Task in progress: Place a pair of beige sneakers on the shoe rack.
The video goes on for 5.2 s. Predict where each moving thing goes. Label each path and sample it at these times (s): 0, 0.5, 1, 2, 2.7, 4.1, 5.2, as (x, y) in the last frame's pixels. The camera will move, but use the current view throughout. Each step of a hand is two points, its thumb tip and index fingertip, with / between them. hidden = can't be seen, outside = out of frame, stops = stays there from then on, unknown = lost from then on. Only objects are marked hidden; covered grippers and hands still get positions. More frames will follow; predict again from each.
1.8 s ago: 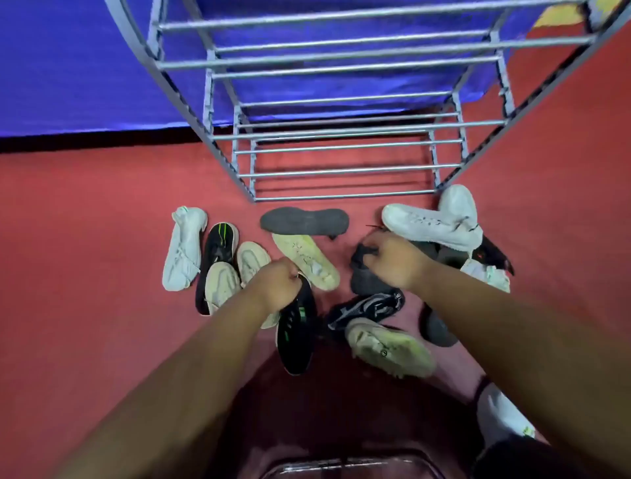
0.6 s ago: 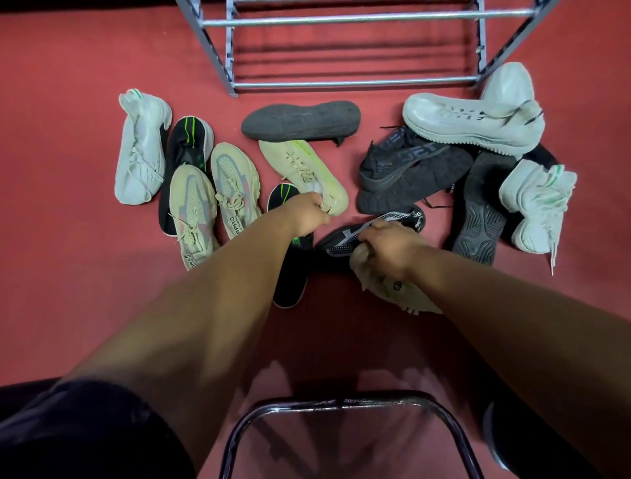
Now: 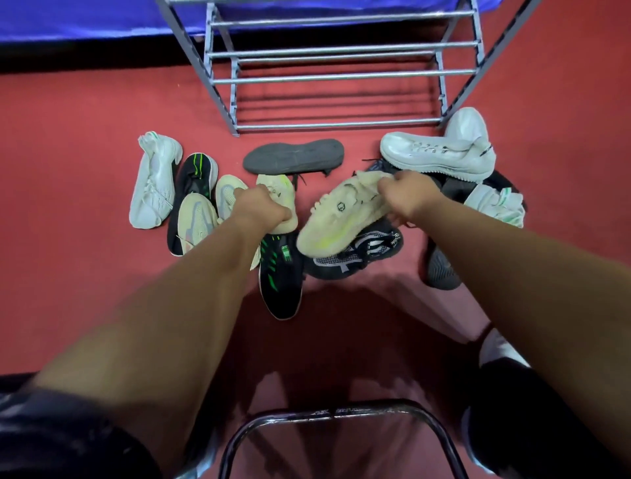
beige sneaker with lime stripe: (278, 201) (271, 221) (271, 218) (267, 221) (270, 212) (306, 143) (292, 77)
beige sneaker with lime stripe: (344, 213) (360, 207) (361, 205) (227, 206) (230, 206) (256, 104) (256, 80)
left hand: (287, 212)/(269, 204) (274, 270)/(262, 249) (287, 263)/(254, 247) (244, 243)/(205, 237) (247, 245)/(208, 224) (258, 124)/(223, 107) (263, 111)/(249, 116)
right hand: (385, 184)/(388, 199) (355, 261)/(364, 255) (359, 228)/(374, 228) (258, 222)/(261, 208) (255, 266)/(279, 214) (307, 169)/(311, 150) (285, 102)/(303, 103)

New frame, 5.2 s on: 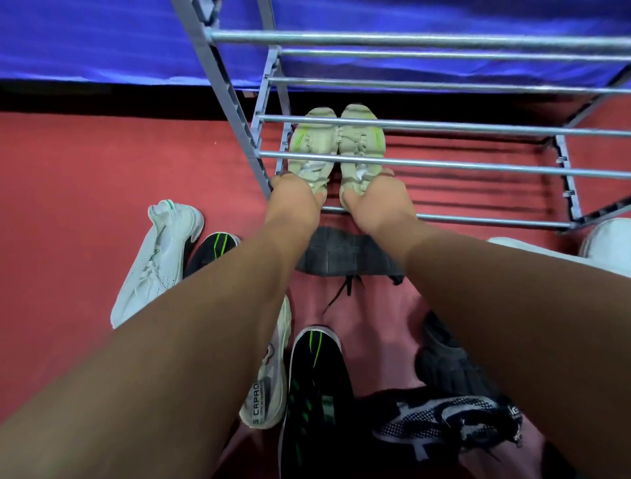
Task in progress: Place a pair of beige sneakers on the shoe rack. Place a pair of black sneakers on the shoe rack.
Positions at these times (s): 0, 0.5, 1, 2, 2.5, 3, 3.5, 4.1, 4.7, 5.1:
beige sneaker with lime stripe: (361, 150) (359, 167) stops
black sneaker with green stripes: (317, 405) (317, 405) (317, 405) (317, 405) (317, 405) (317, 405) (321, 408) (322, 419) (365, 368) (402, 359)
black sneaker with green stripes: (211, 252) (211, 252) (211, 252) (211, 252) (211, 252) (211, 252) (211, 252) (231, 251) (289, 248) (312, 306)
left hand: (317, 190)/(296, 192) (307, 211)/(290, 189) (335, 285)/(336, 260) outside (301, 450)/(306, 418) (304, 430)/(308, 373) (230, 328)/(232, 324) (243, 272)/(202, 241) (263, 304)/(315, 254) (295, 424)/(305, 366)
right hand: (350, 183)/(373, 185) (349, 225)/(383, 182) (383, 286)/(386, 252) outside (425, 455)/(431, 437) (387, 439)/(395, 402) (322, 385)/(305, 325) (308, 401)/(311, 335) (393, 353)/(420, 347) (455, 429)/(465, 452)

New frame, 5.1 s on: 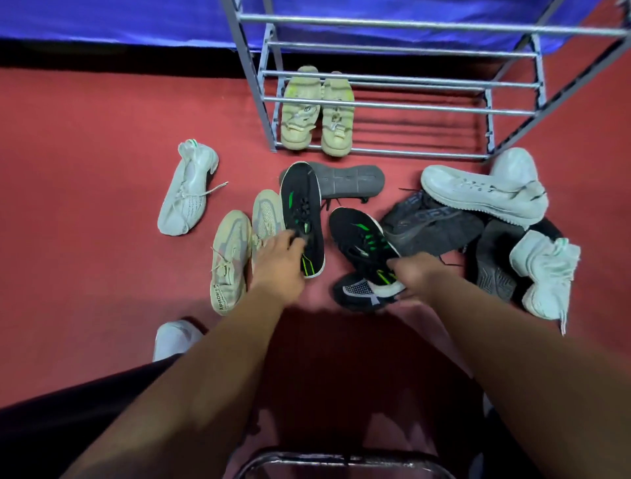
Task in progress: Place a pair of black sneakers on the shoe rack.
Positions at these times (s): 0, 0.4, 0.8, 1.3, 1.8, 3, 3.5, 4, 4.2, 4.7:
black sneaker with green stripes: (365, 249) (356, 253) (355, 251) (379, 243) (547, 80) (424, 119) (416, 107) (415, 115) (416, 117) (419, 118)
black sneaker with green stripes: (303, 217) (302, 213) (302, 208) (305, 236) (358, 64) (379, 115) (375, 105) (376, 114) (376, 115) (381, 110)
left hand: (293, 276)/(298, 245) (322, 266)/(284, 249) (332, 259)/(283, 240) (306, 260)/(284, 256) (399, 206)/(295, 197) (392, 148)/(364, 135) (385, 143)/(363, 107) (382, 152)/(364, 128) (375, 164)/(366, 143) (337, 214)/(333, 211)
right hand: (387, 265)/(393, 280) (351, 297)/(393, 273) (352, 302)/(385, 273) (384, 271)/(412, 271) (579, 223)/(575, 229) (415, 150)/(444, 146) (404, 136)/(414, 140) (403, 153)/(436, 129) (416, 163)/(434, 144) (403, 191)/(417, 178)

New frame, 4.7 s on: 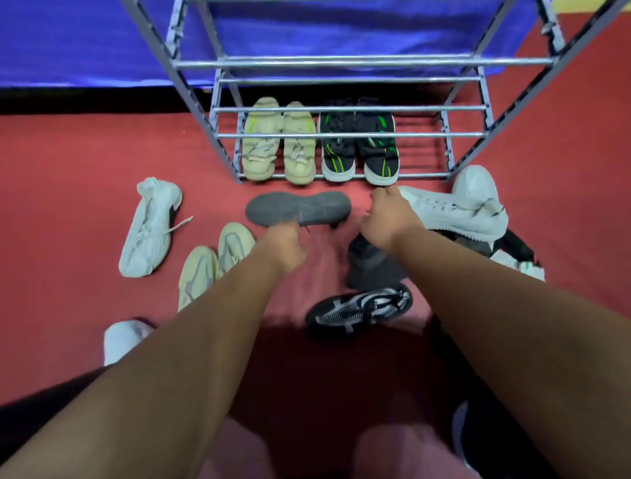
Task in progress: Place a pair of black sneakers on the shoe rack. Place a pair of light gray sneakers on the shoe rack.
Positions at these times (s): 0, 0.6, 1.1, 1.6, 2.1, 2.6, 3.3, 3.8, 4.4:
light gray and cream sneaker: (197, 277) (197, 277) (205, 283) (210, 286) (208, 287) (219, 287) (262, 152) (246, 96) (245, 85)
light gray and cream sneaker: (236, 247) (236, 247) (245, 267) (250, 265) (254, 273) (285, 275) (341, 152) (301, 103) (295, 84)
left hand: (299, 247)/(296, 243) (233, 337)/(231, 330) (208, 328)/(180, 325) (225, 328)/(192, 327) (236, 326)/(189, 328) (227, 295)/(217, 314) (276, 212)/(248, 208) (261, 127)/(240, 140) (250, 126)/(237, 119)
right hand: (363, 219)/(376, 205) (277, 306)/(293, 288) (225, 333)/(235, 290) (230, 330)/(245, 297) (251, 325)/(272, 285) (276, 309)/(311, 280) (337, 199)/(376, 202) (292, 134)/(326, 129) (272, 115)/(313, 108)

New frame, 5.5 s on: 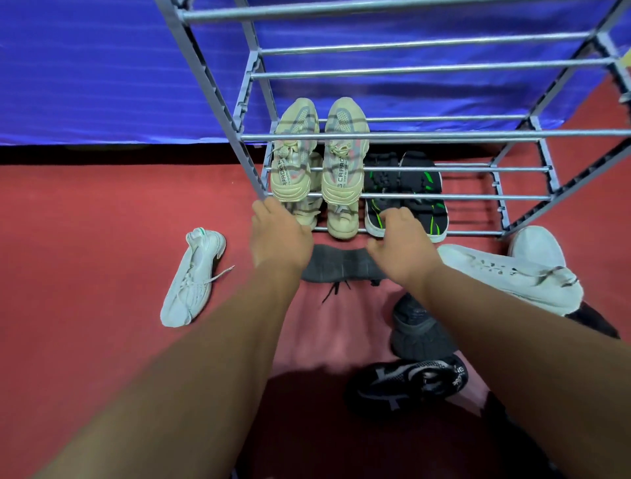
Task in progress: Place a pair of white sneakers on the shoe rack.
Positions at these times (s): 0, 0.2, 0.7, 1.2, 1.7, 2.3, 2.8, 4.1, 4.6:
white leather sneaker: (511, 278) (511, 278) (511, 278) (511, 278) (486, 269) (417, 292) (414, 280) (417, 286) (413, 286)
white knit sneaker with green trim: (599, 379) (599, 379) (599, 379) (599, 379) (599, 379) (599, 379) (591, 379) (489, 342) (496, 324)
left hand: (296, 227)/(278, 212) (332, 286)/(323, 272) (404, 385)/(395, 355) (414, 381)/(401, 353) (430, 338)/(424, 325) (436, 292)/(410, 294) (458, 327)/(409, 287) (422, 352)/(400, 306) (436, 350)/(399, 307)
right hand: (373, 240)/(383, 222) (392, 278)/(403, 262) (444, 378)/(435, 357) (460, 346)/(456, 331) (530, 304)/(533, 258) (446, 334)/(450, 323) (570, 370)/(562, 332) (527, 373)/(529, 336) (486, 330)/(514, 338)

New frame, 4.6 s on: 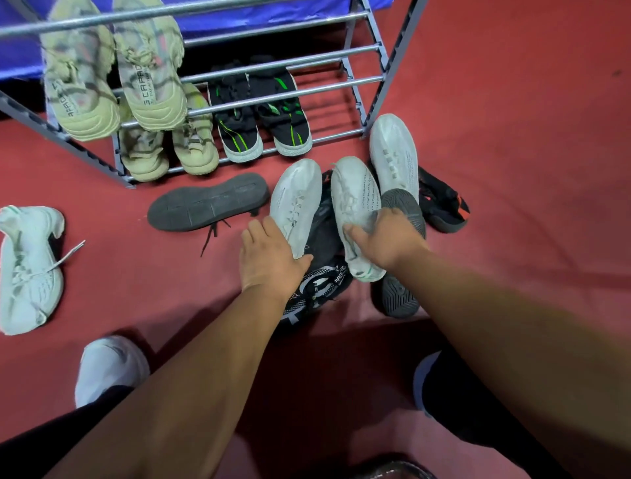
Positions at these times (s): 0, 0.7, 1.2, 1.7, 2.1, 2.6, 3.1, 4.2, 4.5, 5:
white leather sneaker: (295, 205) (307, 192) (306, 192) (287, 177) (56, 55) (70, 37) (194, 81) (214, 40) stops
white leather sneaker: (394, 158) (393, 151) (420, 130) (419, 90) (347, 44) (251, 61) (272, 70) (267, 25) (268, 30) (270, 32)
left hand: (312, 257)/(269, 227) (320, 226)/(282, 200) (312, 214)/(280, 196) (301, 235)/(247, 200) (99, 288)/outside (74, 145)/outside (214, 124)/(166, 111) (249, 95)/(203, 73) (235, 105)/(197, 70) (190, 222)/(182, 210)
right hand: (350, 224)/(379, 224) (378, 182)/(416, 171) (400, 171)/(428, 161) (387, 165)/(414, 134) (331, 262)/(408, 149) (249, 167)/(314, 122) (271, 118)/(309, 101) (267, 88)/(293, 54) (271, 92)/(305, 53) (278, 199)/(280, 194)

